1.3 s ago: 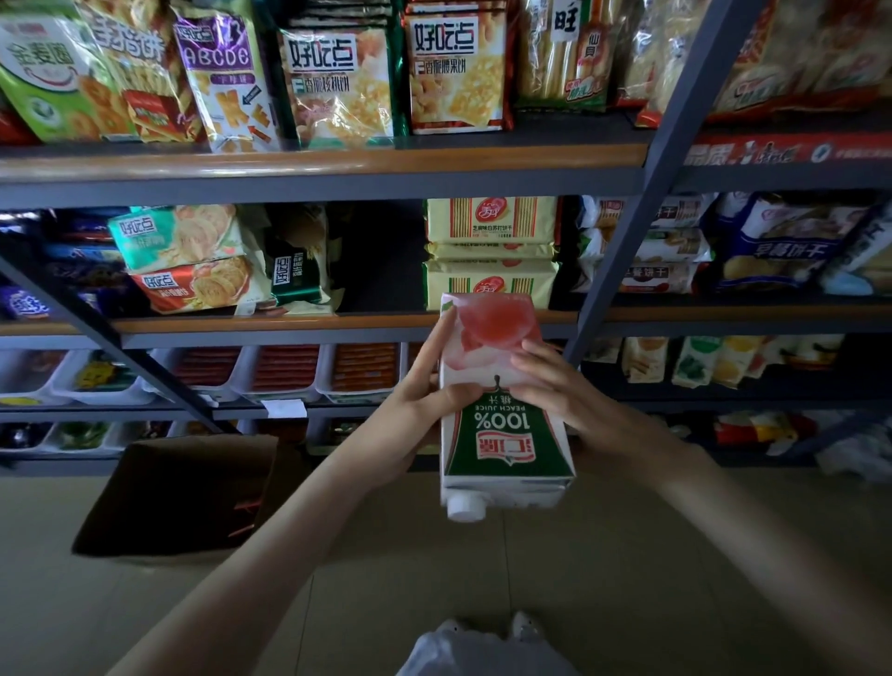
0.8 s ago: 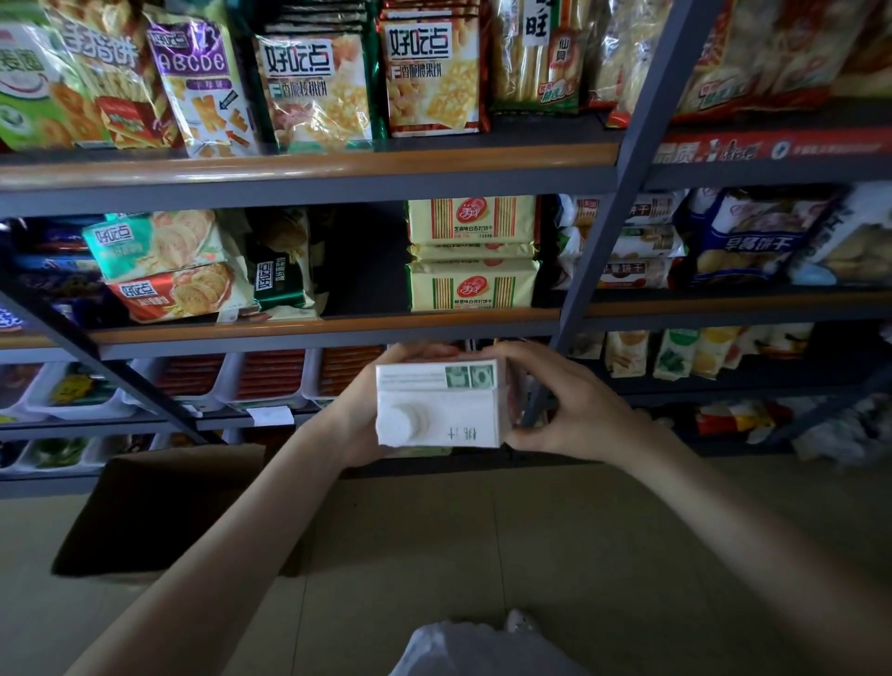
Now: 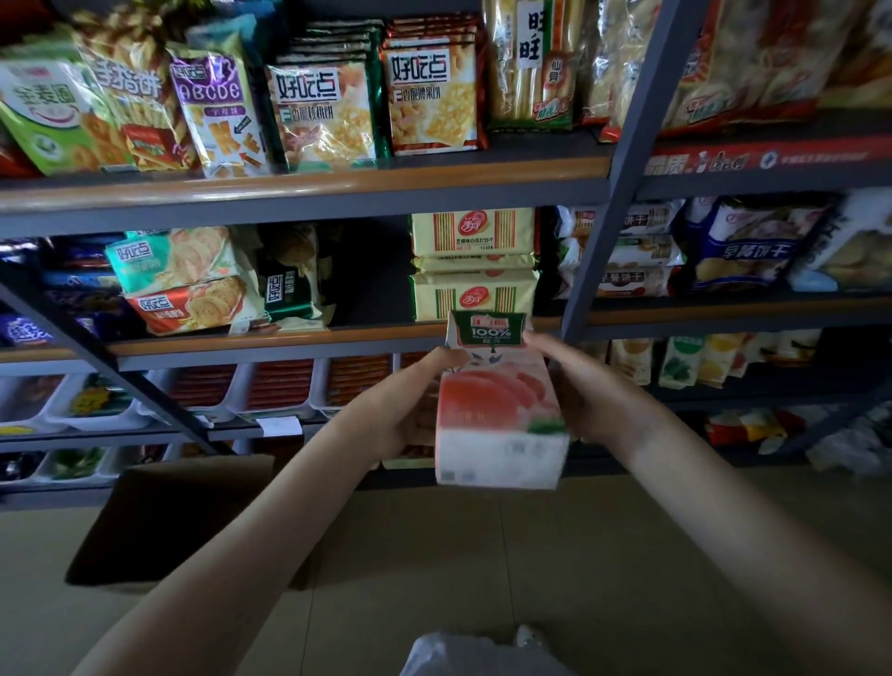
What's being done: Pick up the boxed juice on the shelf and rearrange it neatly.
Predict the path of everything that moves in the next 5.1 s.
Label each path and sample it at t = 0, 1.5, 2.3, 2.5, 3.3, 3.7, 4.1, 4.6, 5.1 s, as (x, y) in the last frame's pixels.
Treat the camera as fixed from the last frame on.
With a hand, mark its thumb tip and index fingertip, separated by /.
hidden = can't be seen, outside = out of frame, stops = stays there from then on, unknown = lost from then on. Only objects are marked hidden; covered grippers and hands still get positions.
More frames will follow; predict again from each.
peach juice carton: (496, 400) outside outside outside outside outside outside stops
left hand: (473, 360)/(472, 388) outside outside outside outside outside outside outside outside
right hand: (517, 331)/(494, 358) outside outside outside outside outside outside outside outside

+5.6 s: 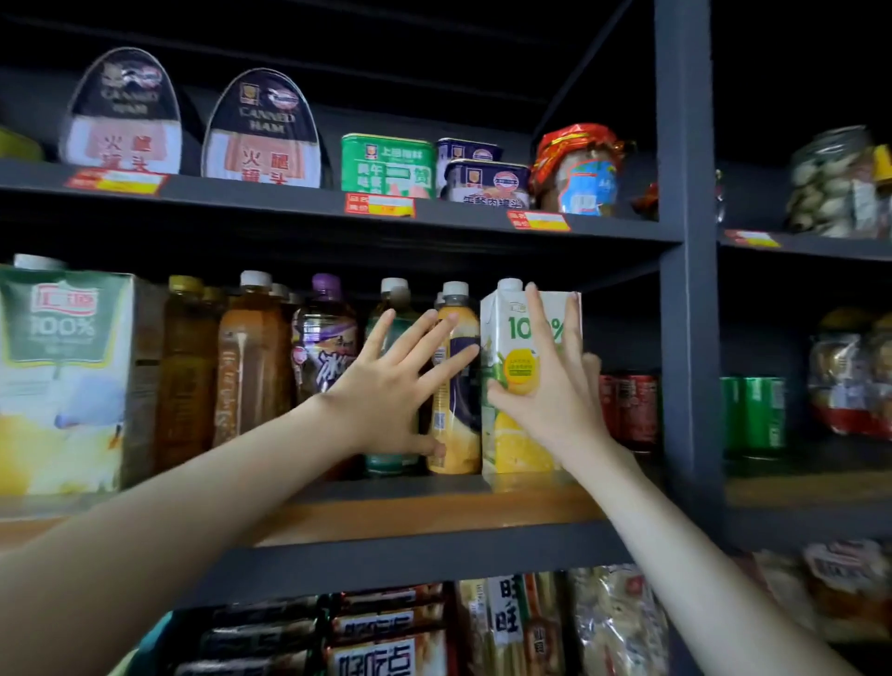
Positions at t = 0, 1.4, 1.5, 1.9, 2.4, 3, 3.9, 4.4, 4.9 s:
yellow and white citrus juice carton: (531, 386) (519, 385) (519, 385) (508, 383) (508, 383) (508, 383) hidden hidden hidden
pear juice carton with green label: (73, 383) (73, 383) (73, 383) (73, 383) (61, 379) (86, 380) (470, 376) (541, 386) (537, 387)
left hand: (451, 447)/(472, 337) (443, 433)/(472, 357) (443, 435)/(474, 359) (345, 368)/(332, 328) outside (25, 456)/(11, 348) (439, 442)/(430, 324) (433, 432)/(446, 326) (446, 455)/(470, 355)
right hand: (488, 379)/(536, 280) (481, 417)/(512, 315) (481, 419)/(512, 318) (496, 368)/(503, 284) outside/(106, 299) outside/(142, 331) (427, 368)/(498, 325) (499, 369)/(564, 352) (487, 369)/(560, 340)

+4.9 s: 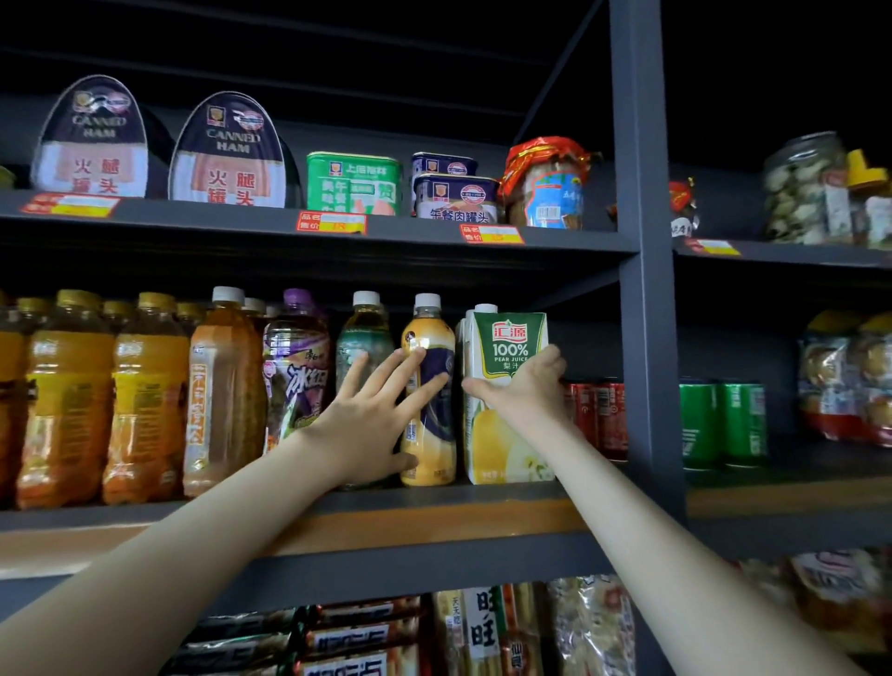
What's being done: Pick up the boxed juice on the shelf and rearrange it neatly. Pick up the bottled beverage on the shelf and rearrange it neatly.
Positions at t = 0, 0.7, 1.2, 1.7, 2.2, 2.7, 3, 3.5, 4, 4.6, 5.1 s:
pear juice carton with green label: (507, 397) (505, 428) stops
milk tea bottle with navy label: (428, 394) (428, 395) (424, 392) (471, 366) outside hidden hidden hidden hidden hidden outside
left hand: (417, 466)/(439, 365) (323, 475)/(340, 366) (377, 421)/(364, 345) (438, 456)/(402, 360) outside unknown
right hand: (459, 380)/(533, 349) (404, 352)/(421, 297) (403, 374)/(395, 309) (431, 385)/(471, 294) outside unknown

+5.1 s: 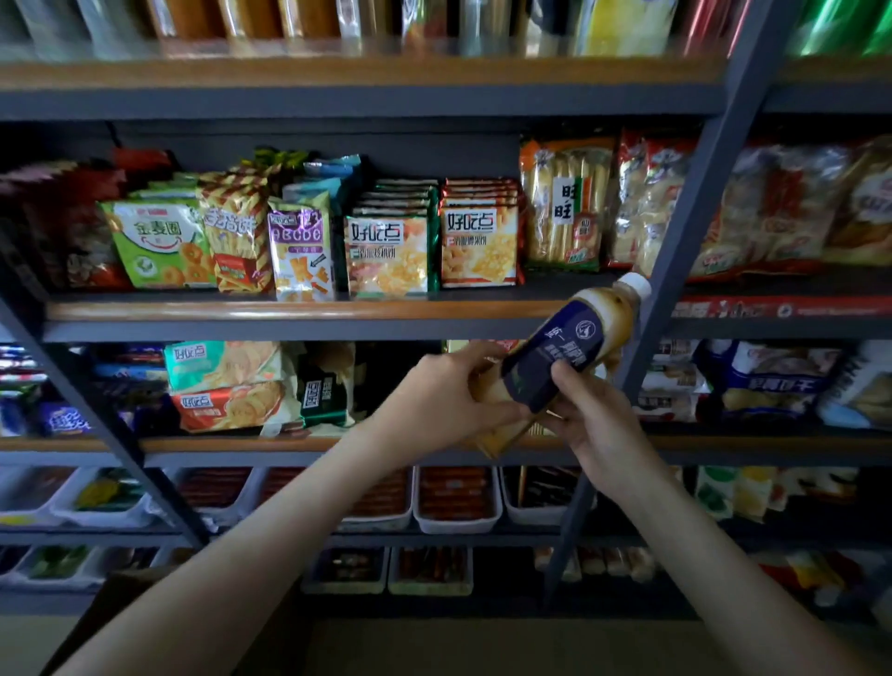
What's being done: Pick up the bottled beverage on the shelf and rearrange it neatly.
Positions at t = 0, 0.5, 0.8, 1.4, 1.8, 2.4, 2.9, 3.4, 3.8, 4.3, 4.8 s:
milk tea bottle with navy label: (557, 357) outside outside outside outside outside stops
milk tea bottle with navy label: (548, 25) (548, 25) (548, 25) (548, 25) outside outside outside outside (566, 451) (506, 574) (561, 493)
left hand: (530, 409)/(511, 350) (527, 12)/outside outside outside outside (485, 10)/outside outside (612, 140)/(580, 38) (578, 490)/(548, 466) (526, 560)/(513, 570) (527, 596)/(501, 486)
right hand: (552, 368)/(533, 356) (504, 10)/outside outside outside outside outside outside (680, 29)/outside (569, 438)/(578, 350) (509, 576)/(497, 513) (541, 500)/(545, 484)

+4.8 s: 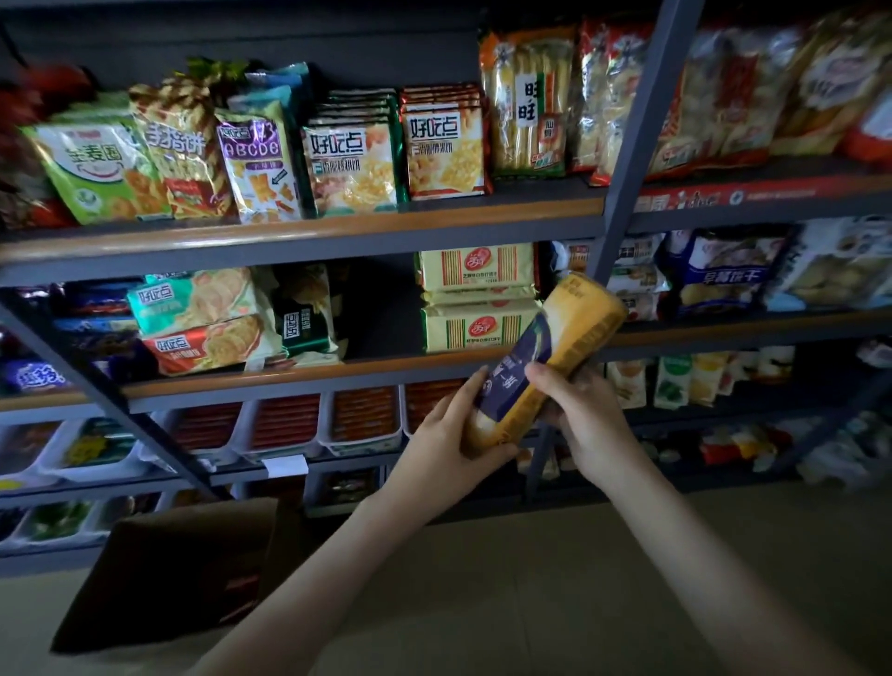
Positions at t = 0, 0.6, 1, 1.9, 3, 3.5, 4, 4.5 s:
milk tea bottle with navy label: (541, 362) (504, 375) (510, 372) (531, 334) outside outside outside outside
left hand: (516, 449)/(487, 364) (493, 422)/(461, 371) (491, 408)/(477, 353) (522, 355)/(500, 346) outside outside outside outside
right hand: (523, 367)/(526, 353) (514, 426)/(495, 362) (489, 394)/(506, 356) (531, 326)/(510, 308) outside outside outside outside

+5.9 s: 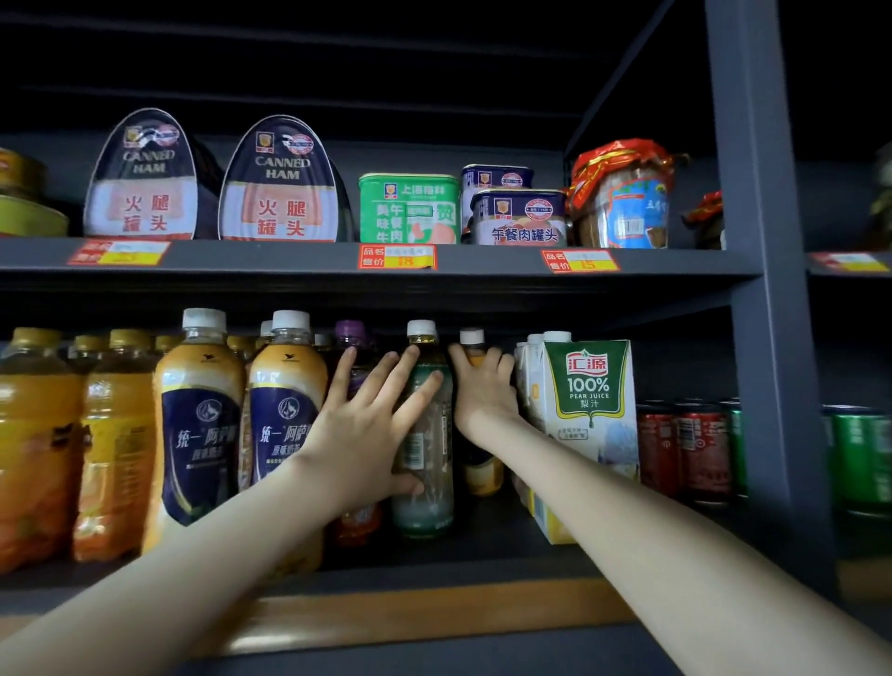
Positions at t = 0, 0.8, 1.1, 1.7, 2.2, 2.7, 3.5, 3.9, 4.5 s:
milk tea bottle with navy label: (479, 415) (521, 434) hidden hidden hidden hidden hidden hidden (613, 515)
left hand: (422, 485)/(434, 362) (422, 457)/(397, 407) outside unknown
right hand: (467, 389)/(455, 342) (513, 420)/(517, 336) (733, 626)/outside unknown

